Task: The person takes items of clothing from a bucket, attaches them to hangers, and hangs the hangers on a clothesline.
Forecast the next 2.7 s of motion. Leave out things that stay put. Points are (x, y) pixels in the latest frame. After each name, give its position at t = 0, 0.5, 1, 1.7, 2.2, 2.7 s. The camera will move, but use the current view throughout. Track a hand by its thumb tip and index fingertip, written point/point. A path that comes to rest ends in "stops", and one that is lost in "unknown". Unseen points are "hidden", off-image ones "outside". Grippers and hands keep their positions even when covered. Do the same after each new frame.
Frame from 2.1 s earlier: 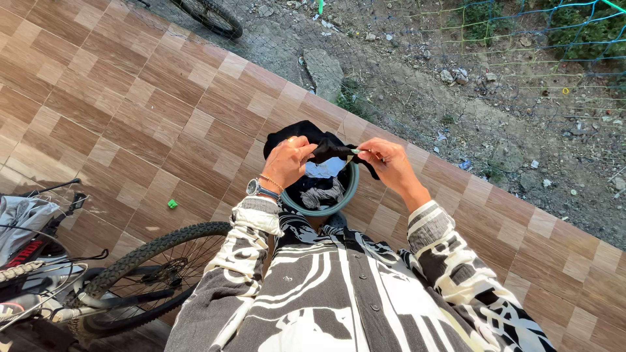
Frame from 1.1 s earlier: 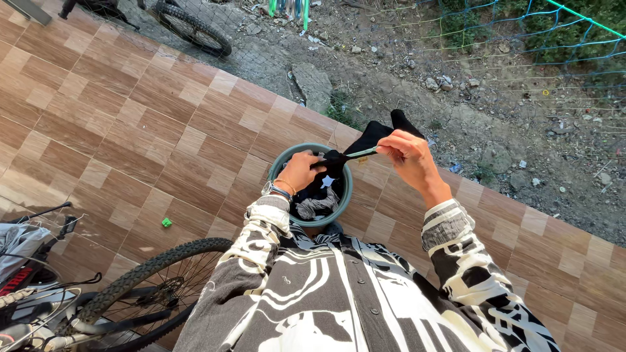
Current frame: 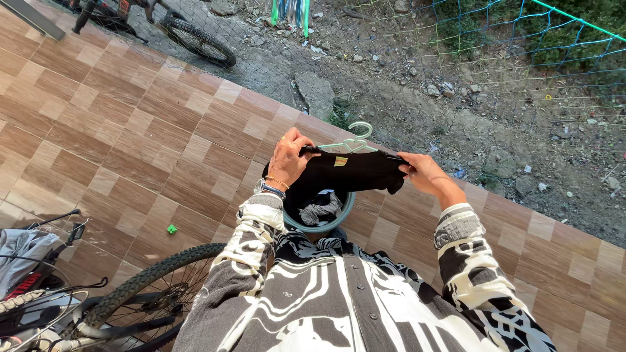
black T-shirt: (342, 174) (351, 170) (327, 150) (351, 149) (380, 170) (492, 146)
pale green plastic hanger: (352, 145) (357, 138) (349, 129) (364, 132) (397, 131) (562, 51)
left hand: (316, 152)/(310, 147) (330, 151)/(318, 127) (366, 148)/(353, 140) (351, 141)/(352, 136) (387, 131)/(394, 123) (448, 41)/outside
right hand: (402, 168)/(397, 158) (390, 164)/(390, 161) (372, 182)/(372, 171) (397, 149)/(400, 119) (428, 157)/(432, 152) (615, 118)/(612, 131)

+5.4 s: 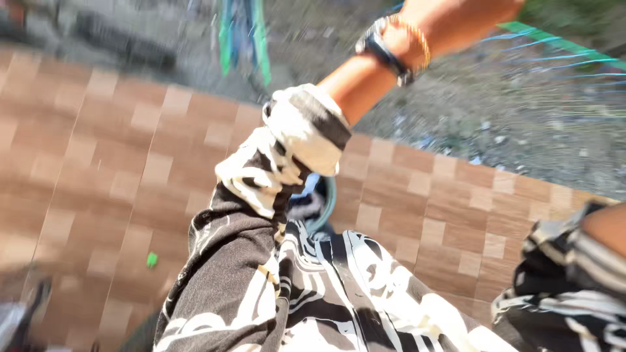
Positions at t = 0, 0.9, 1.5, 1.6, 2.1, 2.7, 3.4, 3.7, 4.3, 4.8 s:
white T-shirt with logo: (309, 185) (309, 185) (274, 204) (269, 206) (284, 214) (306, 209) (309, 195) (299, 201) (313, 211) (311, 209)
left hand: (483, 26)/(464, 27) (279, 233)/(277, 232) (278, 228)/(285, 229) (268, 221)/(280, 222) (278, 237)/(277, 218) (263, 231)/(270, 223) (220, 202)/(222, 197) (226, 207)/(238, 193) (291, 210)/(299, 207) (287, 238)/(278, 210)
right hand: (489, 40)/(496, 30) (301, 219)/(301, 212) (287, 211)/(292, 217) (287, 213)/(290, 218) (313, 215)/(312, 220) (324, 214)/(307, 204) (362, 193)/(358, 178) (347, 192)/(341, 190) (327, 204)/(319, 193) (316, 194)/(304, 199)

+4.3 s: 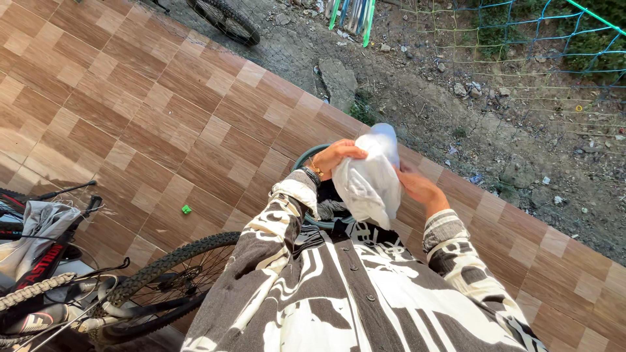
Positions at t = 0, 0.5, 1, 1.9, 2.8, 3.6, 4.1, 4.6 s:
white T-shirt with logo: (370, 178) (368, 175) (365, 165) (371, 159) (327, 173) (330, 148) (322, 160) (324, 152)
pale green plastic hanger: hidden hidden hidden hidden hidden (402, 17) (419, 25) (400, 74)
bright green plastic hanger: hidden hidden hidden hidden outside outside outside (420, 18)
left hand: (363, 156)/(369, 158) (348, 184)/(343, 160) (344, 171)/(349, 169) (334, 146)/(332, 145) (327, 160)/(329, 156) (330, 130)/(330, 136) (322, 133)/(325, 137) (326, 137)/(329, 134)
right hand: (393, 167)/(385, 158) (388, 152)/(374, 154) (389, 147)/(388, 141) (400, 151)/(398, 144) (392, 5)/(402, 3) (407, 54)/(412, 50) (424, 58)/(429, 57) (413, 98)/(419, 97)

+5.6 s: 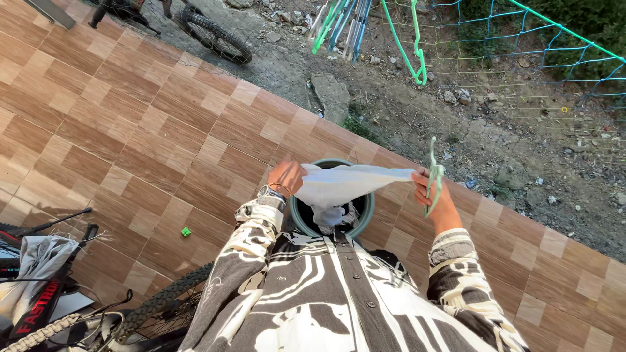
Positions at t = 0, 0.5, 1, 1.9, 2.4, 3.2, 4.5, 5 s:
white T-shirt with logo: (344, 184) (353, 180) (334, 173) (343, 168) (351, 179) (364, 197) (377, 176) (371, 191)
pale green plastic hanger: (433, 178) (391, 188) (361, 182) hidden hidden hidden (348, 156) hidden
left hand: (297, 176)/(304, 176) (324, 169)/(340, 145) (333, 169)/(351, 140) (376, 197)/(389, 191) (381, 169)/(375, 173) (369, 155)/(367, 163) (373, 177)/(358, 166) (343, 154)/(339, 155)
right hand: (415, 173)/(418, 177) (419, 193)/(420, 193) (379, 197)/(372, 183) (386, 191)/(400, 164) (387, 203)/(385, 180) (393, 215)/(385, 198) (399, 206)/(391, 183) (410, 213)/(403, 192)

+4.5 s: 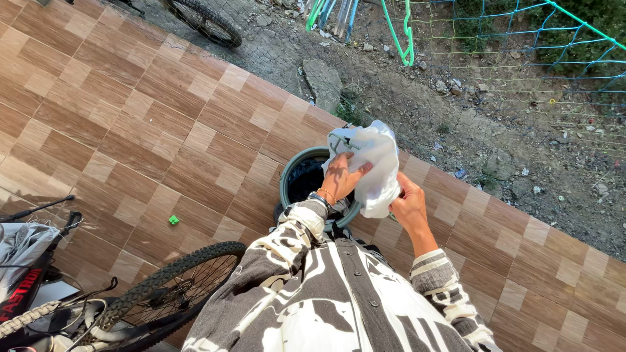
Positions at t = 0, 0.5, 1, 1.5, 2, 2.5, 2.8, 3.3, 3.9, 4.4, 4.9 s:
white T-shirt with logo: (372, 166) (365, 180) (364, 177) (376, 182) (403, 172) (377, 170) (377, 160) (354, 159) (353, 172) (360, 166) (362, 164)
pale green plastic hanger: (342, 145) hidden hidden hidden hidden (363, 131) (364, 131) (371, 144) (374, 153) (378, 152) (385, 144)
left hand: (368, 167)/(352, 155) (337, 142)/(333, 144) (322, 145)/(334, 140) (357, 163)/(368, 153) (338, 160)/(342, 154) (338, 136)/(338, 132) (338, 136)/(337, 133) (345, 146)/(346, 145) (345, 151)/(345, 149) (348, 153)/(350, 147) (346, 161)/(361, 140)
right hand: (393, 196)/(385, 173) (403, 203)/(397, 182) (401, 208)/(397, 192) (402, 197)/(398, 190) (426, 192)/(447, 178) (416, 207)/(425, 189) (425, 189)/(429, 180) (369, 154)/(391, 143) (397, 163)/(404, 148) (392, 159)/(400, 148) (397, 150)/(400, 143)

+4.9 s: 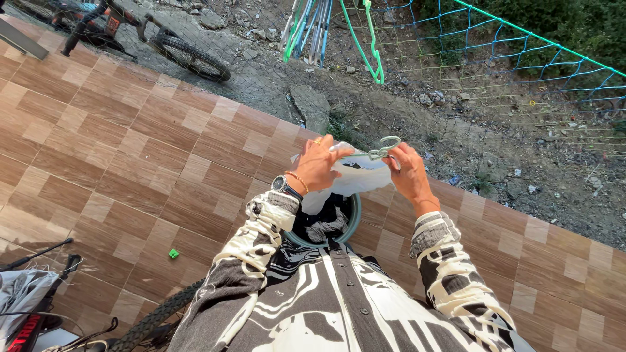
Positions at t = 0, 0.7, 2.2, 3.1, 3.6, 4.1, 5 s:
white T-shirt with logo: (352, 176) (358, 172) (353, 171) (361, 166) (353, 153) (347, 151) (395, 153)
pale green plastic hanger: (372, 154) (391, 154) (365, 153) (378, 146) (355, 125) (385, 118) (484, 134)
left hand: (336, 175)/(349, 153) (316, 161)/(318, 155) (342, 155)/(340, 150) (327, 156)/(336, 138) (307, 130)/(309, 124) (299, 139)/(279, 117) (329, 122)/(332, 124)
right hand: (384, 160)/(386, 152) (412, 160)/(408, 154) (380, 142)/(379, 142) (395, 139)/(392, 137) (426, 165)/(435, 155) (408, 143)/(407, 146) (494, 165)/(487, 170)

